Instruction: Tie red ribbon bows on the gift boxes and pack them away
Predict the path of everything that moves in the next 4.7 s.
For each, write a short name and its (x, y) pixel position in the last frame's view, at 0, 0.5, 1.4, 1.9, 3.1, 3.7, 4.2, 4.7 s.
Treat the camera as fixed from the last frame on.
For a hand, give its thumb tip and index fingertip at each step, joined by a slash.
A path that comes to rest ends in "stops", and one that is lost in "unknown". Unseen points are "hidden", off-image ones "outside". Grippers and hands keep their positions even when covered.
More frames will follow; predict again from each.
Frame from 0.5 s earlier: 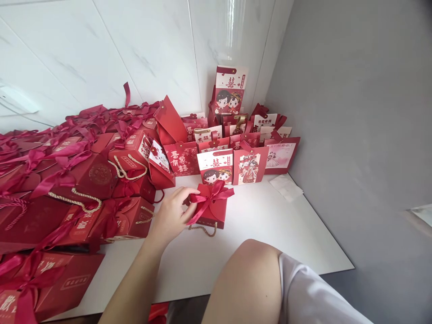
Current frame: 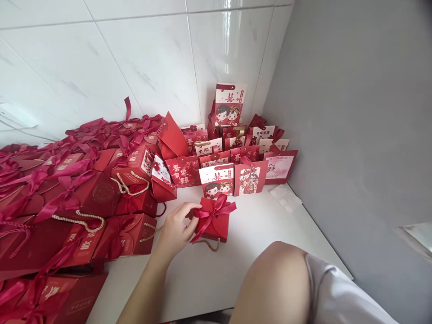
red gift box with ribbon bow and gold cord handles: (213, 219) (213, 218) (207, 220) (206, 220) (205, 219) (197, 216) (201, 209) (208, 199)
left hand: (196, 215)/(201, 209) (195, 212)/(200, 208) (201, 212)/(205, 208) (193, 205)/(195, 205) (191, 202)/(198, 199) (182, 198)/(191, 197) (179, 199)/(188, 196) (191, 211)/(195, 194)

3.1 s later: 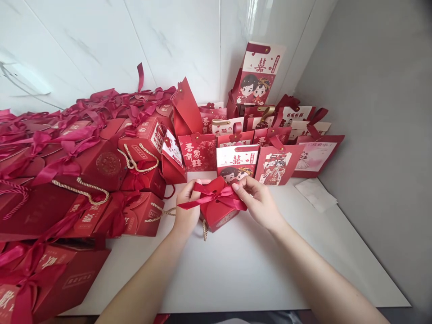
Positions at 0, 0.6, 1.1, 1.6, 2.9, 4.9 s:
red gift box with ribbon bow and gold cord handles: (217, 204) (207, 200) (214, 192) (224, 180) (224, 184) (216, 185)
left hand: (203, 183)/(210, 181) (192, 178)/(202, 179) (189, 178)/(199, 176) (203, 190)/(208, 174) (202, 190)/(207, 186) (194, 180)/(212, 172)
right hand: (234, 183)/(240, 194) (237, 181)/(227, 175) (234, 195)/(231, 171) (244, 183)/(231, 167) (246, 189)/(232, 169) (222, 201)/(220, 174)

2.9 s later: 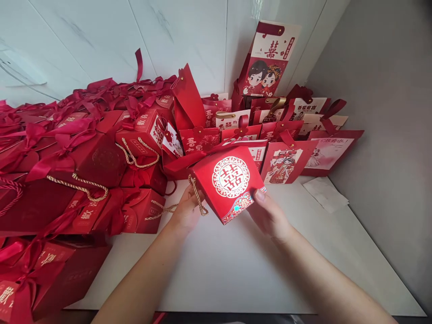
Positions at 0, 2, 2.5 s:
left hand: (204, 189)/(210, 183) (196, 177)/(215, 169) (191, 178)/(200, 171)
right hand: (252, 189)/(236, 166) (226, 201)/(223, 171) (228, 205)/(221, 178)

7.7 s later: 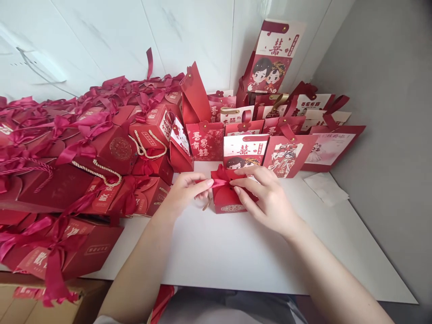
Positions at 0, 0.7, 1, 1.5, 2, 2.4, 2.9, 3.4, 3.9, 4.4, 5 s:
red gift box with ribbon bow and gold cord handles: (229, 191) (225, 190) (224, 190) (226, 191) (226, 195) (227, 193) (227, 192) (231, 201) (234, 200) (232, 201) (230, 201)
left hand: (215, 182)/(209, 195) (231, 216)/(231, 236) (221, 224)/(213, 235) (221, 184)/(224, 183) (224, 189)/(226, 189) (219, 187)/(225, 187) (226, 190)/(223, 187) (232, 194)/(229, 196) (229, 196)/(228, 197) (215, 184)/(215, 179) (212, 179)/(204, 189)
right hand: (238, 189)/(230, 186) (240, 196)/(226, 188) (233, 204)/(222, 203) (247, 183)/(242, 182) (242, 188)/(237, 191) (226, 216)/(226, 220) (256, 174)/(252, 176) (240, 180)/(245, 186) (239, 175)/(243, 181) (249, 168)/(252, 187) (244, 184)/(245, 181)

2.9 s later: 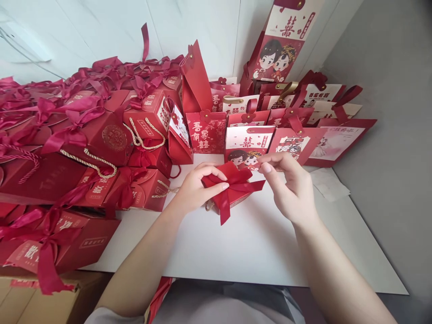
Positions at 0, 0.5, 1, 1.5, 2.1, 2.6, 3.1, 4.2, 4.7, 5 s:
red gift box with ribbon bow and gold cord handles: (228, 186) (232, 195) (235, 194) (233, 195) (231, 195) (227, 185) (224, 179) (223, 157) (215, 154) (210, 152)
left hand: (227, 184)/(224, 180) (233, 188)/(229, 190) (229, 190)/(229, 191) (215, 177)/(216, 173) (213, 173)/(204, 183) (204, 172)/(201, 167) (221, 195)/(218, 172) (203, 166)/(200, 141) unknown
right hand: (260, 167)/(256, 170) (243, 174)/(247, 180) (241, 169)/(245, 175) (252, 162)/(254, 181) (247, 178)/(247, 175) (251, 163)/(248, 165) (242, 187)/(236, 172) (242, 176)/(243, 154) (246, 176)/(238, 156) (243, 179)/(244, 149)

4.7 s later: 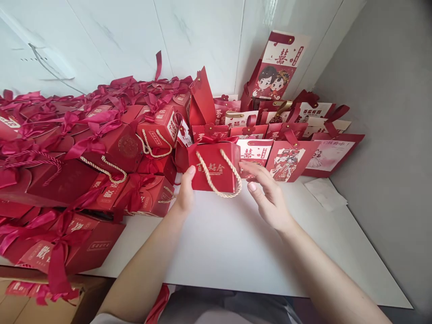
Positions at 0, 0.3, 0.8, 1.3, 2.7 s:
red gift box with ribbon bow and gold cord handles: (220, 162) (215, 160) (223, 162) (231, 186) (219, 203)
right hand: (248, 183)/(241, 164) (245, 186)/(246, 159) (238, 190)/(237, 161) (280, 159)/(266, 167) (249, 179)/(248, 195)

